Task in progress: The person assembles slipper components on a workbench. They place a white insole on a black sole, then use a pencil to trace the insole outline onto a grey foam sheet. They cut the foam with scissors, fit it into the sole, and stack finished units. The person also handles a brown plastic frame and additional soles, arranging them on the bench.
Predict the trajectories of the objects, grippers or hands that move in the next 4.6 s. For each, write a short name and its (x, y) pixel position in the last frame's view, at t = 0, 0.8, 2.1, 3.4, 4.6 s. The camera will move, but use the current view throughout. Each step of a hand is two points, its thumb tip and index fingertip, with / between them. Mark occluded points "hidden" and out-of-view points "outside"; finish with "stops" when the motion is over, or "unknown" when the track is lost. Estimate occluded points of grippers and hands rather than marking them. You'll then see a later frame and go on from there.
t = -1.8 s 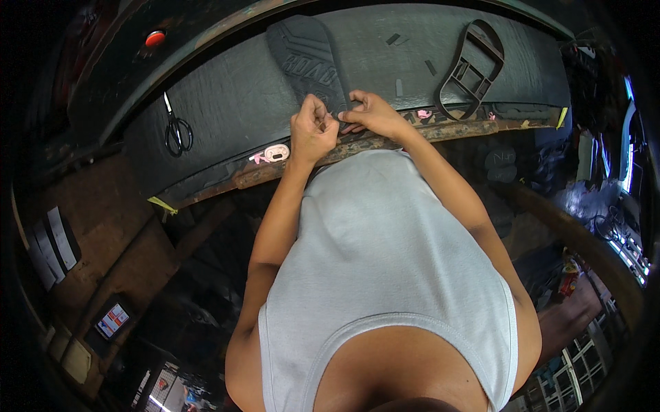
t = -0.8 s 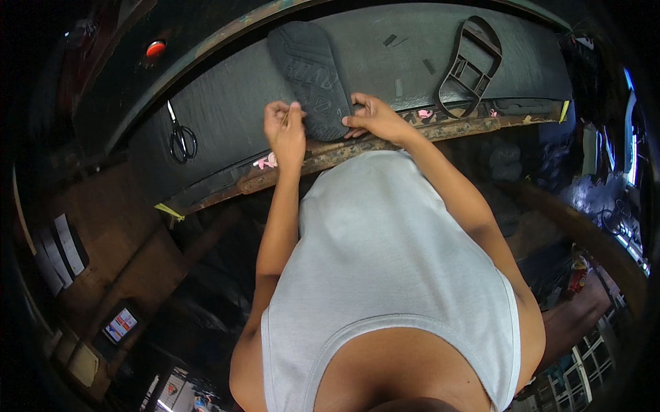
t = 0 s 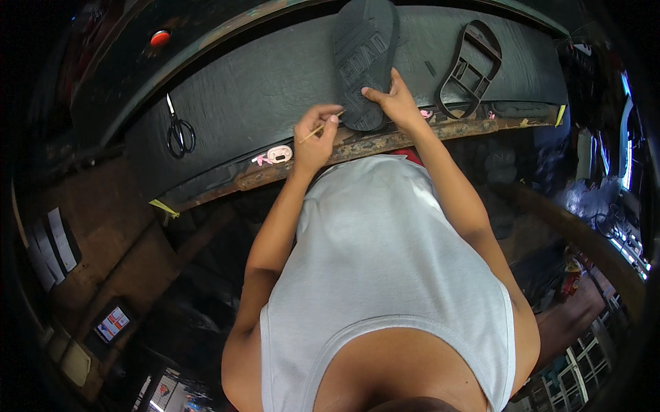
black rubber slipper sole: (364, 62) (358, 66) (395, 79) hidden hidden
thin wooden stick: (320, 128) (322, 112) hidden hidden hidden
left hand: (340, 120)/(337, 117) (334, 106)/(327, 112) (333, 123)/(337, 113) unknown
right hand: (360, 90)/(376, 68) (360, 88)/(378, 68) (395, 80)/(367, 67) (448, 92)/(458, 59) unknown

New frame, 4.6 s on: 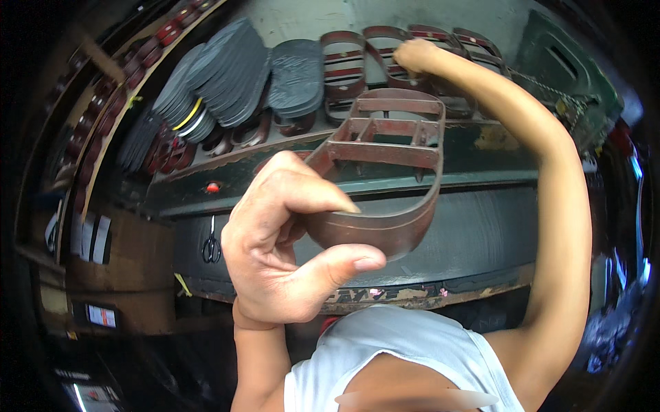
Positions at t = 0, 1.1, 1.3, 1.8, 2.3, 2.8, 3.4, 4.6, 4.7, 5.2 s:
brown sole-shaped cutting die: (376, 165) (428, 99) hidden hidden hidden hidden hidden hidden hidden hidden
brown sole-shaped cutting die with wide crossbar: hidden hidden (451, 84) (336, 324) (304, 251) (302, 258) stops
dark embossed rubber sheet: hidden hidden hidden hidden hidden hidden (201, 368) (256, 336) (275, 319) (278, 306)
left hand: (403, 275)/(331, 211) (468, 126)/(465, 124) (495, 123)/(478, 108) (365, 357)/(344, 325) (337, 282)/(326, 278) (239, 353)/(240, 352) (220, 375)/(225, 373) (212, 349)/(222, 339) (229, 345)/(236, 333) (240, 332)/(248, 320)
right hand: (413, 77)/(403, 63) (418, 49)/(404, 44) (421, 43)/(416, 37) (422, 60)/(416, 50) (457, 47)/(453, 31) (321, 347)/(315, 345) (307, 386)/(310, 382) (363, 387)/(368, 382) (359, 378)/(364, 372) (345, 320)/(352, 306)

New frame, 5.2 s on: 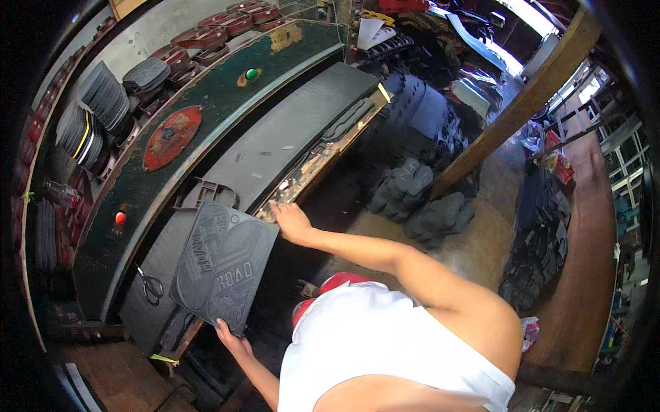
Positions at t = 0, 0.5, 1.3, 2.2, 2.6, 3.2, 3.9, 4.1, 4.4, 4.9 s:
brown sole-shaped cutting die with wide crossbar: (206, 196) (206, 196) (198, 196) (219, 159) (212, 194) (219, 196) (214, 191) stops
dark embossed rubber sheet: (224, 266) (188, 274) (204, 271) (236, 211) stops
left hand: (218, 321)/(218, 312) (177, 349)/(177, 333) (201, 329)/(202, 325) (212, 255)/(200, 257) (200, 244)/(184, 232) (204, 255)/(191, 246) (206, 245)/(189, 234) stops
right hand: (282, 229)/(274, 211) (279, 231)/(272, 209) (237, 219)/(236, 203) (261, 156)/(263, 151) (248, 183)/(239, 176) (256, 176)/(251, 163) (259, 172)/(255, 160) stops

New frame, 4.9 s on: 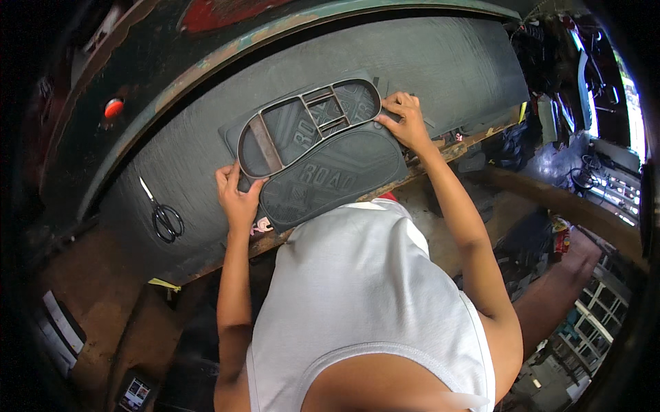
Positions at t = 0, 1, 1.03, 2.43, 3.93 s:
brown sole-shaped cutting die with wide crossbar: (307, 123) (298, 170) (298, 170) (298, 170) hidden
left hand: (260, 180)/(241, 161) (119, 155)/(89, 152) (124, 161)/(94, 157) (139, 222)/(108, 225) (256, 217)/(244, 209)
right hand: (376, 121)/(379, 101) (480, 3)/outside (484, 11)/(516, 2) (504, 54)/(531, 41) (373, 180)/(388, 155)

